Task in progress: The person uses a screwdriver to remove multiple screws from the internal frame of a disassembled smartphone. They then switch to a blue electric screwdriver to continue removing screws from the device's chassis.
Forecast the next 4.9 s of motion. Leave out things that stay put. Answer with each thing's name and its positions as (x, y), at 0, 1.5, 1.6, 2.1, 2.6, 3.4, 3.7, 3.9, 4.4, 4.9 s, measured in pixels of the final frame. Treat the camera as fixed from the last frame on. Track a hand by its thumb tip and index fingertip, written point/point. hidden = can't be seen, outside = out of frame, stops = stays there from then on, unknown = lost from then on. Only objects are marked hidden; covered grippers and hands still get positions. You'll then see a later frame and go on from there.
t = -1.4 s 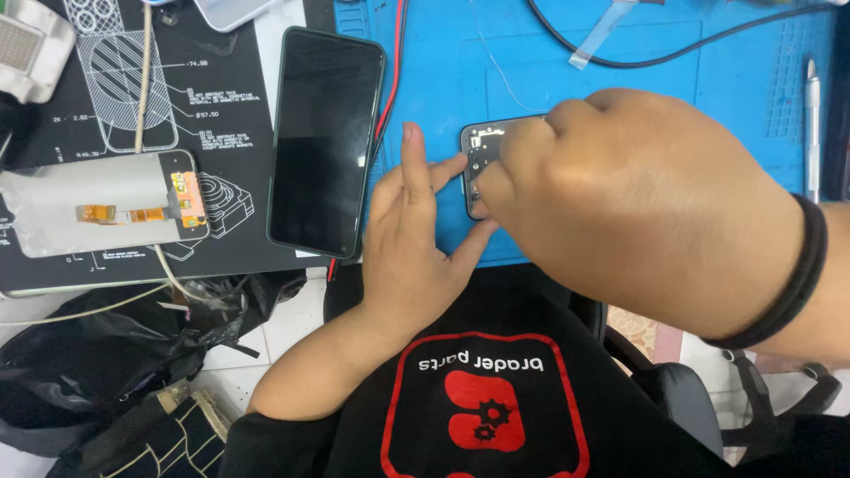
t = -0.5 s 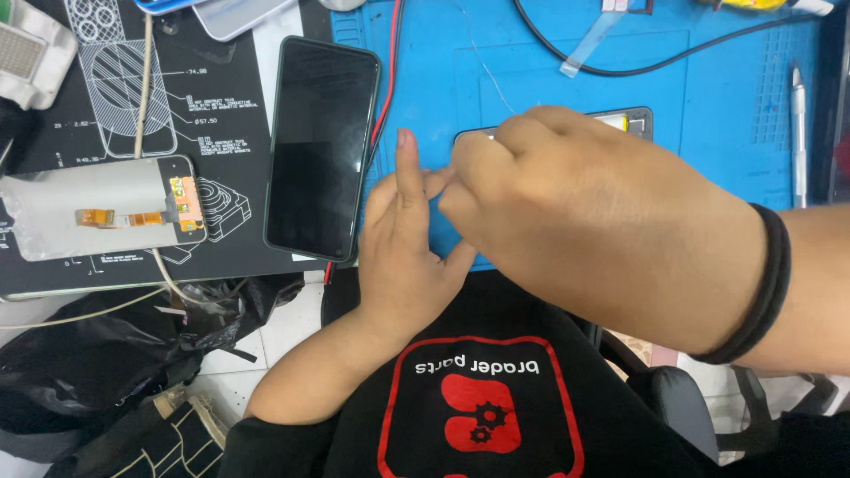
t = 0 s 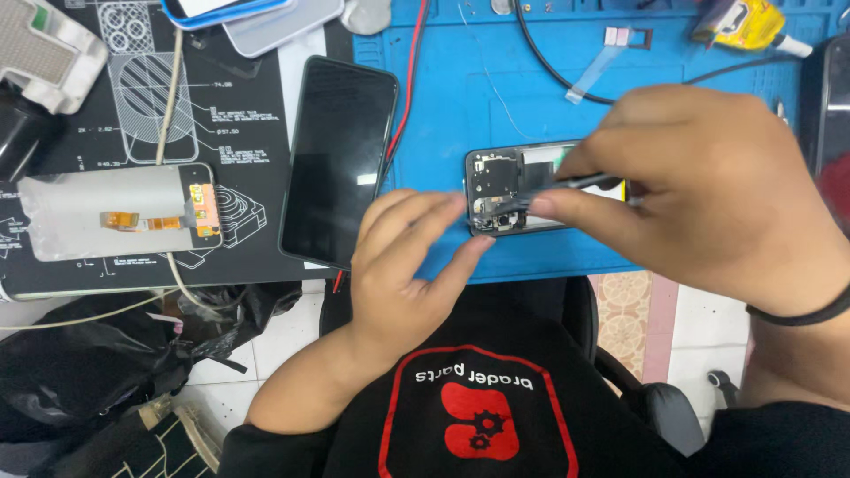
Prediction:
silver precision screwdriver: (564, 190) (560, 257) (564, 260) (558, 233) (525, 235) (537, 228) (526, 229) (534, 225) (555, 217) (576, 207)
left hand: (481, 239)/(455, 193) (470, 298)/(461, 278) (475, 301)/(470, 281) (486, 259)/(436, 143) (482, 246)/(436, 140) (491, 240)/(451, 135) (491, 240)/(450, 136) (491, 240)/(452, 138) (489, 241)/(450, 141) (489, 259)/(479, 199)
right hand: (548, 212)/(578, 175) (574, 275)/(583, 237) (578, 277)/(589, 241) (584, 255)/(599, 235) (563, 259)/(560, 237) (548, 268)/(575, 227) (554, 252)/(581, 228) (566, 245)/(569, 229) (564, 243)/(560, 232) (583, 215)/(603, 190)

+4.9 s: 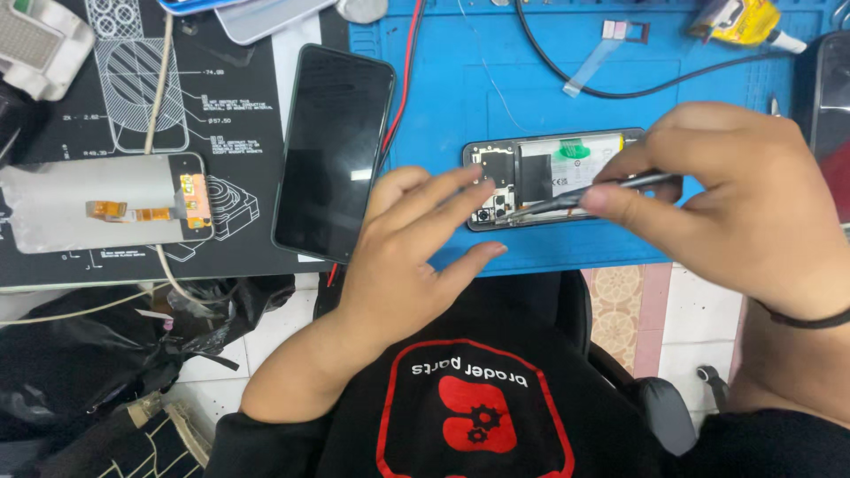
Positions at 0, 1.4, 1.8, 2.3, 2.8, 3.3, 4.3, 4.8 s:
silver precision screwdriver: (584, 197) (573, 242) (578, 253) (564, 194) (517, 206) (522, 198) (517, 197) (580, 226)
left hand: (495, 250)/(486, 188) (483, 265)/(472, 250) (490, 272)/(486, 231) (490, 246)/(448, 130) (493, 243)/(456, 135) (493, 243)/(452, 134) (491, 242)/(450, 135) (495, 248)/(490, 228)
right hand: (592, 204)/(612, 179) (588, 243)/(597, 228) (592, 252)/(611, 237) (578, 211)/(597, 186) (541, 207)/(584, 200) (555, 211)/(587, 186) (554, 212)/(575, 190) (597, 248)/(616, 214)

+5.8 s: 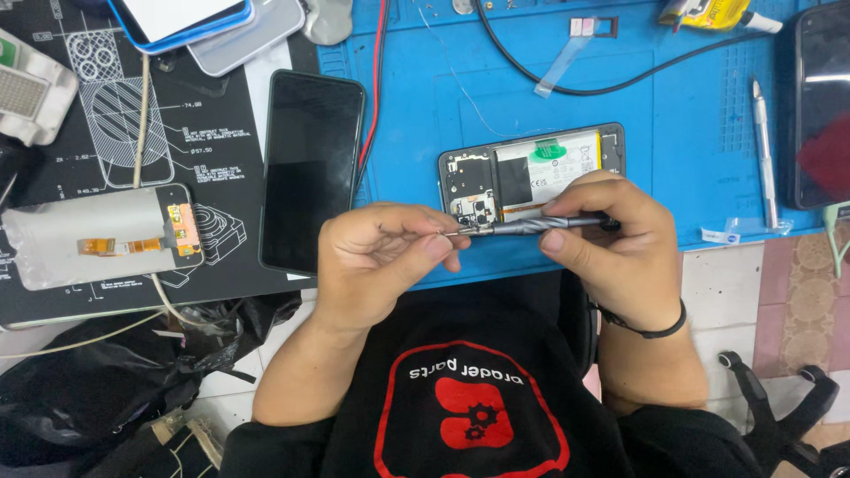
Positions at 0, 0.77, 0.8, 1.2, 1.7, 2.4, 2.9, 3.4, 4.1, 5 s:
silver precision screwdriver: (538, 226) (529, 223) (529, 223) (531, 218) (551, 232) (555, 234) (575, 206) (518, 204) (494, 209) hidden
left hand: (439, 247)/(438, 233) (443, 242)/(443, 220) (444, 242)/(443, 218) (440, 237)/(440, 214) (457, 261)/(446, 246) (464, 260)/(455, 243) (472, 258)/(436, 158) (475, 239)/(410, 123) stops
right hand: (543, 242)/(559, 216) (540, 232)/(553, 208) (540, 231)/(553, 207) (545, 225)/(556, 206) (562, 238)/(573, 221) (567, 241)/(581, 230) (583, 218)/(606, 187) (539, 223)/(544, 194) (522, 230)/(540, 213) (511, 228)/(534, 198)

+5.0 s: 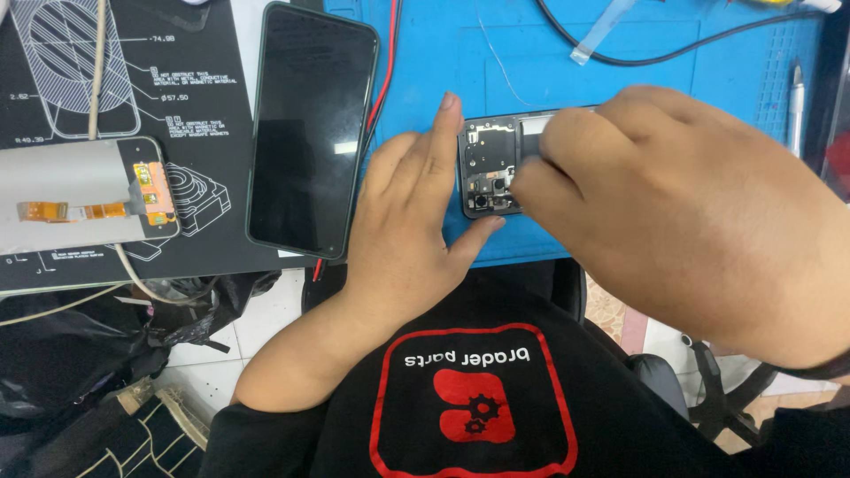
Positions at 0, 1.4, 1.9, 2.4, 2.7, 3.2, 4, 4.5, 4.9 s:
silver precision screwdriver: hidden hidden (634, 204) (595, 219) (577, 222) (594, 242) (608, 236) (610, 247) (604, 238)
left hand: (495, 223)/(450, 98) (458, 217)/(443, 177) (527, 269)/(521, 228) (481, 245)/(492, 230) (471, 247)/(480, 235) (485, 257)/(485, 241) (491, 244)/(485, 229) (496, 253)/(492, 239) (509, 262)/(493, 189)
right hand: (547, 216)/(576, 186) (549, 216)/(570, 202) (648, 208)/(656, 190) (614, 216)/(621, 208) (596, 224)/(604, 220) (594, 261)/(634, 220) (617, 245)/(657, 221) (598, 266)/(647, 236) (604, 256)/(646, 213)

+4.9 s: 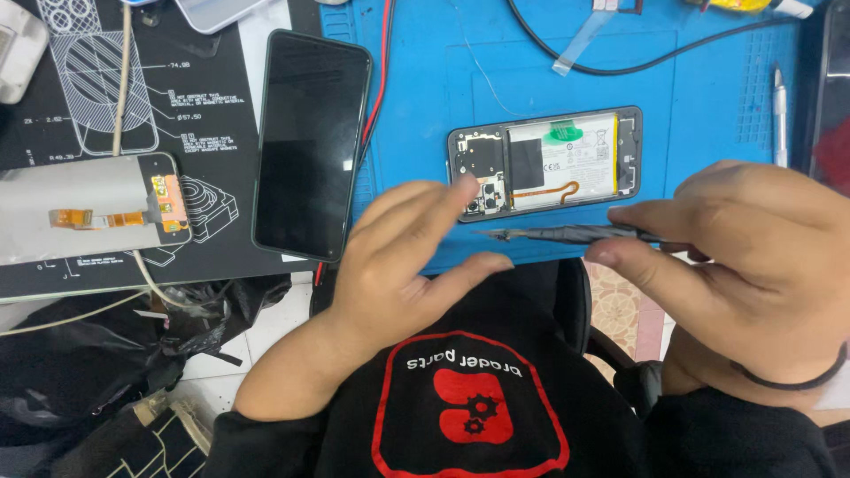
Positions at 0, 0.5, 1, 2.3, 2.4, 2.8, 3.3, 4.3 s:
silver precision screwdriver: (584, 235) (532, 212) hidden hidden hidden (583, 217) (585, 235) (569, 257)
left hand: (496, 261)/(474, 189) (477, 226)/(416, 114) (479, 223)/(423, 117) (470, 225)/(422, 126) (469, 225)/(423, 125) (487, 250)/(473, 199) (505, 261)/(496, 243) (478, 276)/(477, 258)
right hand: (585, 252)/(622, 210) (551, 232)/(569, 214) (532, 232)/(523, 206) (539, 231)/(542, 217) (548, 229)/(543, 220) (596, 233)/(615, 201) (592, 258)/(626, 227) (579, 270)/(609, 244)

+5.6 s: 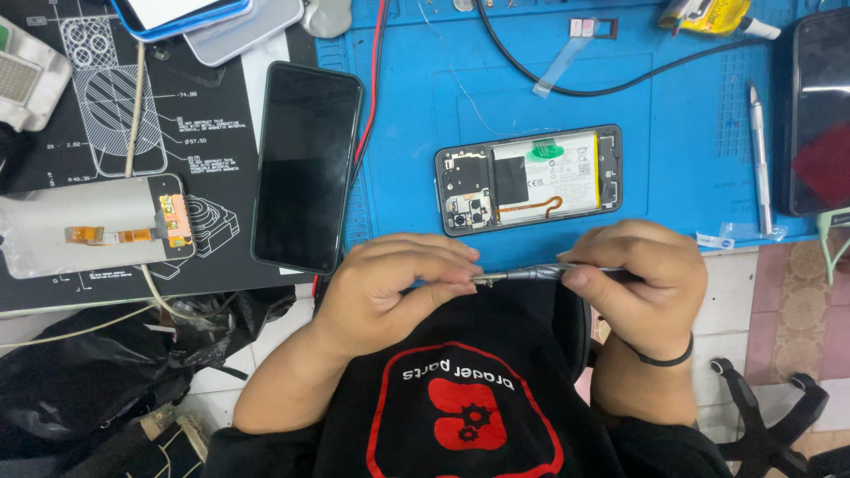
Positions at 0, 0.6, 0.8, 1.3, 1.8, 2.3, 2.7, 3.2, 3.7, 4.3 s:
silver precision screwdriver: (551, 272) (505, 229) (489, 229) hidden hidden hidden hidden (534, 188) (569, 219) (552, 237)
black-screen smartphone in dark case: (307, 167) (307, 167) (307, 167) (307, 167) (307, 167) (307, 167) (307, 167) (282, 162) (289, 166) (289, 166)
left hand: (467, 288)/(466, 276) (469, 244)/(405, 146) (472, 243)/(401, 144) (465, 235)/(401, 147) (454, 240)/(398, 149) (457, 251)/(397, 150) (404, 232)/(386, 182) (406, 212)/(378, 178) (480, 242)/(470, 224) (466, 274)/(449, 260)
right hand: (561, 275)/(577, 258) (522, 244)/(538, 229) (508, 249)/(517, 233) (503, 232)/(481, 213) (486, 228)/(502, 227) (493, 231)/(512, 226) (486, 240)/(505, 239) (541, 209)/(566, 174) (573, 228)/(598, 197) (563, 241)/(570, 219)

